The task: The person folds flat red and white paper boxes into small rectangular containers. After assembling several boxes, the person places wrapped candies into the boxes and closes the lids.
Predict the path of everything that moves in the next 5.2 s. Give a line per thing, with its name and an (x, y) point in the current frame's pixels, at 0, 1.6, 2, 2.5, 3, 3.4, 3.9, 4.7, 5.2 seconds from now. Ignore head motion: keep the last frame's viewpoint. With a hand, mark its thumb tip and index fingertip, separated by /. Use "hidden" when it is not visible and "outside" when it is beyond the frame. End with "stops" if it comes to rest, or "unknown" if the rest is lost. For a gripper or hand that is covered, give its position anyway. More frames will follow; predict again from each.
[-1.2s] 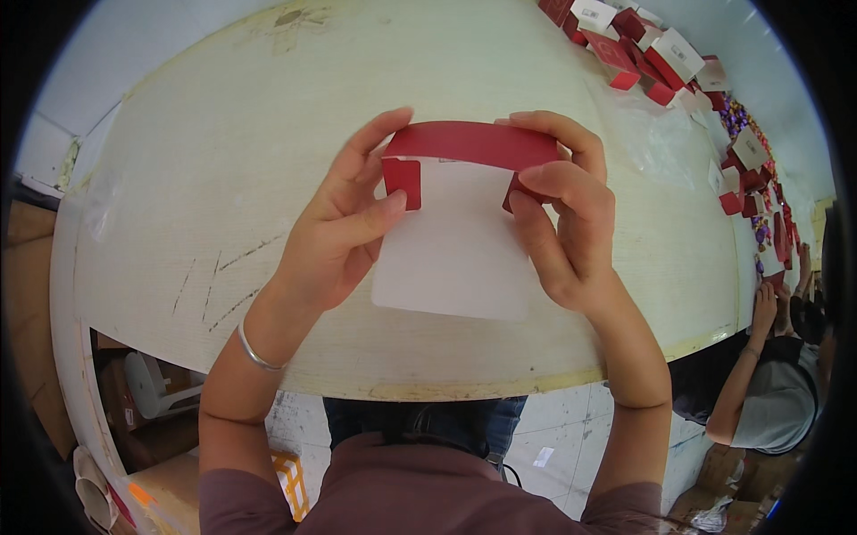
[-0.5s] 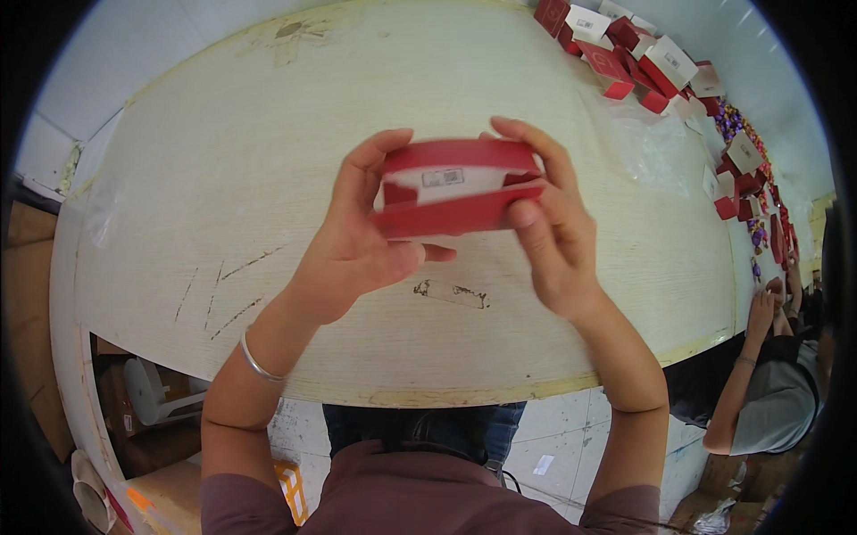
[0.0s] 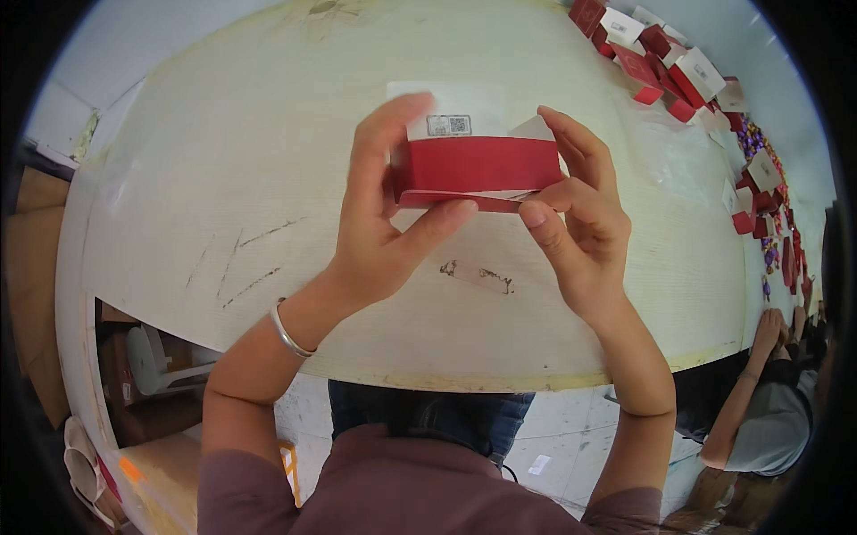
red and white paper box: (475, 160) (484, 214) (483, 216) (475, 230) (490, 204) (497, 188) (492, 185) (482, 167) (477, 175)
left hand: (468, 208)/(427, 97) (468, 201)/(492, 145) (464, 201)/(489, 152) (452, 191)/(476, 153) (486, 224)/(483, 132) (496, 229)/(492, 137) (498, 233)/(510, 155) (466, 188)/(453, 160) (465, 195)/(445, 164)
right hand: (516, 216)/(522, 212) (521, 194)/(529, 169) (512, 199)/(526, 182) (492, 206)/(513, 190) (499, 209)/(518, 188) (508, 195)/(517, 165) (522, 188)/(524, 166) (498, 207)/(483, 201) (486, 225)/(464, 204)

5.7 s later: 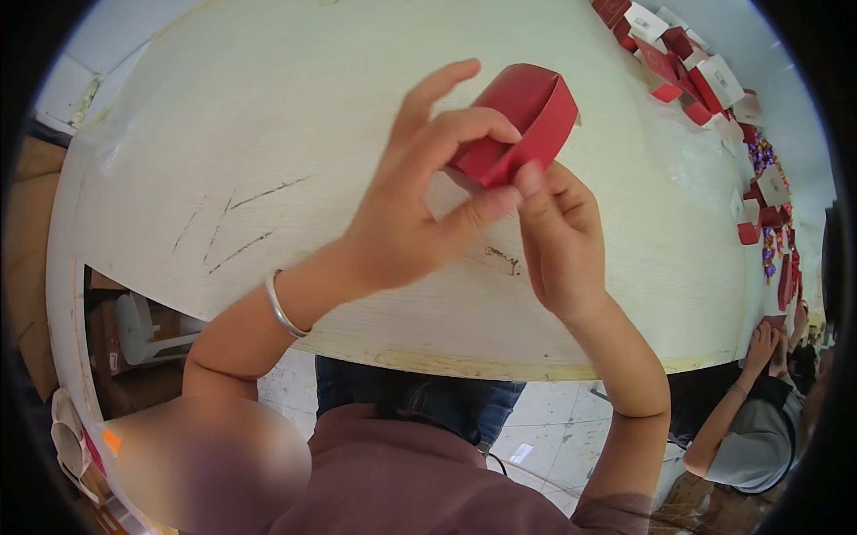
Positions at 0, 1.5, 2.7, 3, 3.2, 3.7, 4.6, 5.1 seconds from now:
red and white paper box: (520, 123) (497, 204) (477, 179) (478, 170) (479, 158) (480, 168) (486, 165) (483, 161)
left hand: (499, 200)/(495, 123) (450, 121)/(434, 117) (490, 164)/(493, 155) (490, 167)/(488, 163) (493, 170)/(487, 162) (489, 178)/(496, 163) (485, 168)/(500, 154) (483, 167)/(498, 150)
right hand: (526, 166)/(493, 171) (546, 135)/(510, 136) (518, 162)/(511, 137) (518, 163)/(523, 161) stops

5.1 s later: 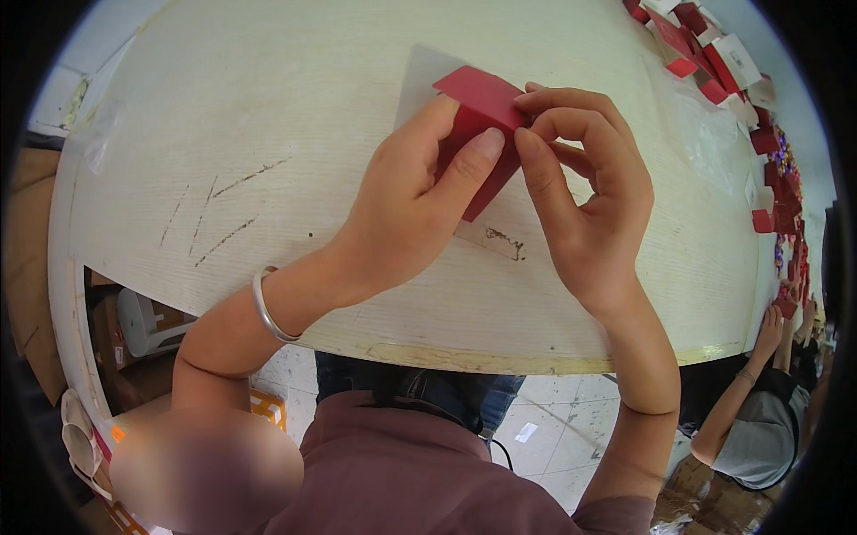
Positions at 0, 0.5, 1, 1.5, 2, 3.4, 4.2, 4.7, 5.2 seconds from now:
red and white paper box: (482, 134) (468, 134) (466, 138) (472, 139) (476, 144) (448, 154) (763, 209) stops
clear plastic bag: (707, 139) (707, 139) (707, 139) (707, 139) (707, 139) (707, 139) (737, 163) (677, 129) (669, 120)
left hand: (482, 140)/(500, 120) (468, 116)/(489, 98) (471, 123)/(488, 112) (483, 130)/(499, 106) (489, 138)/(502, 110) (446, 145)/(473, 99) (443, 177)/(455, 129) (433, 175)/(452, 128) (427, 170)/(453, 132)
right hand: (524, 142)/(532, 136) (527, 139)/(521, 122) (519, 137)/(521, 121) (525, 147)/(529, 134) (525, 155)/(528, 136) (519, 143)/(503, 113) (651, 132)/(656, 122) (615, 129)/(610, 112) (646, 136)/(632, 126)

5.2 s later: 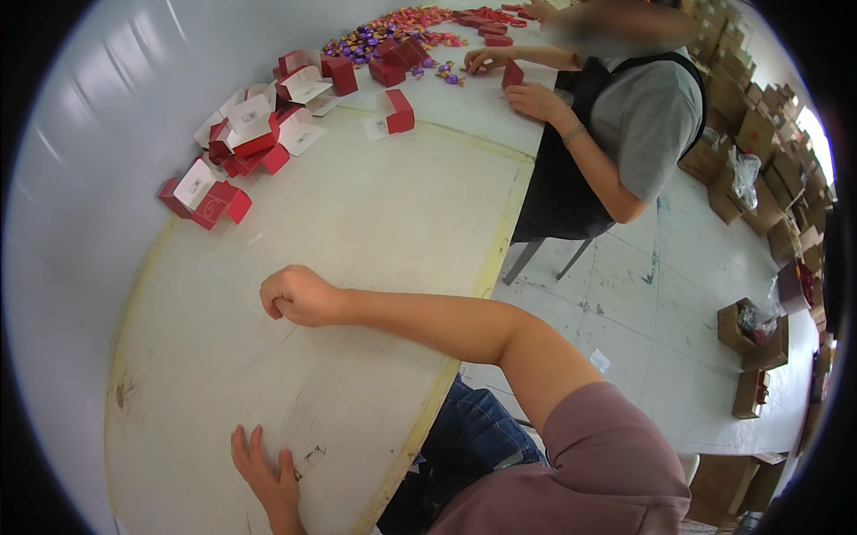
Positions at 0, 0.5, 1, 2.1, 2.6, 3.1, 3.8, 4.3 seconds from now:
red and white paper box: (392, 114) (392, 114) (392, 114) (392, 114) (392, 114) (389, 143) (371, 210) (386, 204)
clear plastic bag: (268, 274) (259, 279) (248, 280) (251, 284) (265, 294) stops
left hand: (279, 453)/(259, 431) (288, 457)/(261, 432) (286, 461)/(263, 438) (304, 459)/(280, 444) (327, 435)/(306, 428) (371, 362)/(353, 353) (373, 232)/(364, 236) (361, 215)/(358, 225)
right hand: (279, 300)/(271, 310) (267, 315)/(294, 319) (272, 333)/(293, 336) (306, 362)/(300, 352) (391, 199)/(396, 161) (399, 151)/(405, 130) (395, 222)/(396, 212) (390, 168)/(382, 196)

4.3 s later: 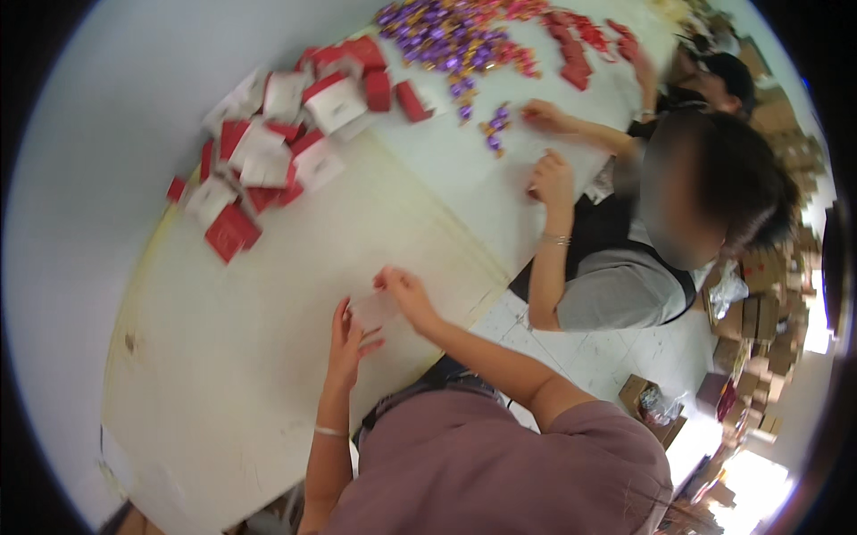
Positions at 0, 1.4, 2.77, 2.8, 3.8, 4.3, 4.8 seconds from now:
red and white paper box: (374, 312) (359, 315) (374, 274) (371, 270) (367, 270) (340, 329) (338, 351)
bunch of purple and pink wrapped candies: hidden hidden hidden hidden (426, 155) (364, 219) (349, 229)
left hand: (354, 315)/(350, 298) (335, 324)/(340, 304) (369, 297)/(338, 276) (370, 300)/(335, 278) (377, 293)/(349, 279) (349, 349)/(321, 337) (344, 371)/(317, 355)
right hand: (388, 269)/(375, 279) (365, 294)/(363, 300) (392, 286)/(392, 271) (397, 277)/(397, 263) (448, 173)/(468, 147) (377, 222)/(386, 195) (421, 383)/(418, 375)

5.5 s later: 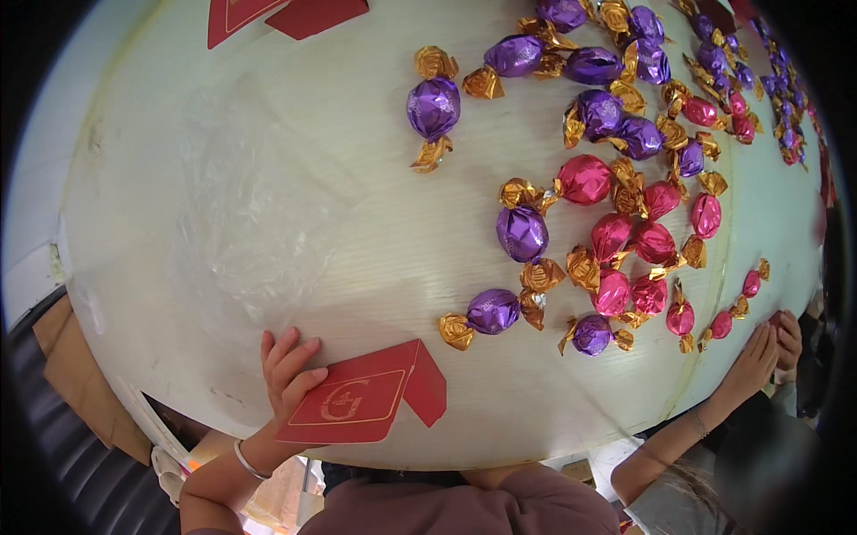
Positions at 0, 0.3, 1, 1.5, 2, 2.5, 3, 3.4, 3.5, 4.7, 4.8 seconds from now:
red and white paper box: (362, 392) (379, 384) (388, 371) (387, 351) (380, 361) (383, 359) (375, 361) (401, 365) (401, 365) (402, 377) (400, 379)
purple wrapped candy: (493, 310) (493, 310) (493, 310) (525, 364) (379, 395) (366, 401) (354, 406) (359, 423) stops
pink wrapped candy: (612, 292) (612, 292) (612, 292) (612, 292) (612, 292) (612, 292) (612, 292) (612, 292) (622, 268) (392, 410) (383, 425)
left hand: (358, 407)/(321, 370) (367, 402)/(331, 364) (363, 384)/(328, 353) (364, 371)/(327, 343) (382, 384)/(344, 364) (388, 386)/(344, 366) (385, 386)/(339, 363) (380, 384)/(337, 361) (378, 385)/(337, 362) (384, 391)/(345, 365) (384, 391)/(345, 367)
right hand: (406, 376)/(412, 367) (428, 349)/(433, 338) (534, 504)/(521, 495) (536, 355)/(543, 345) (397, 386)/(396, 392) (397, 382)/(391, 384) (390, 397)/(393, 392) (621, 276)/(647, 239) (624, 255)/(646, 222) (433, 376)/(440, 385) (420, 395)/(424, 404)

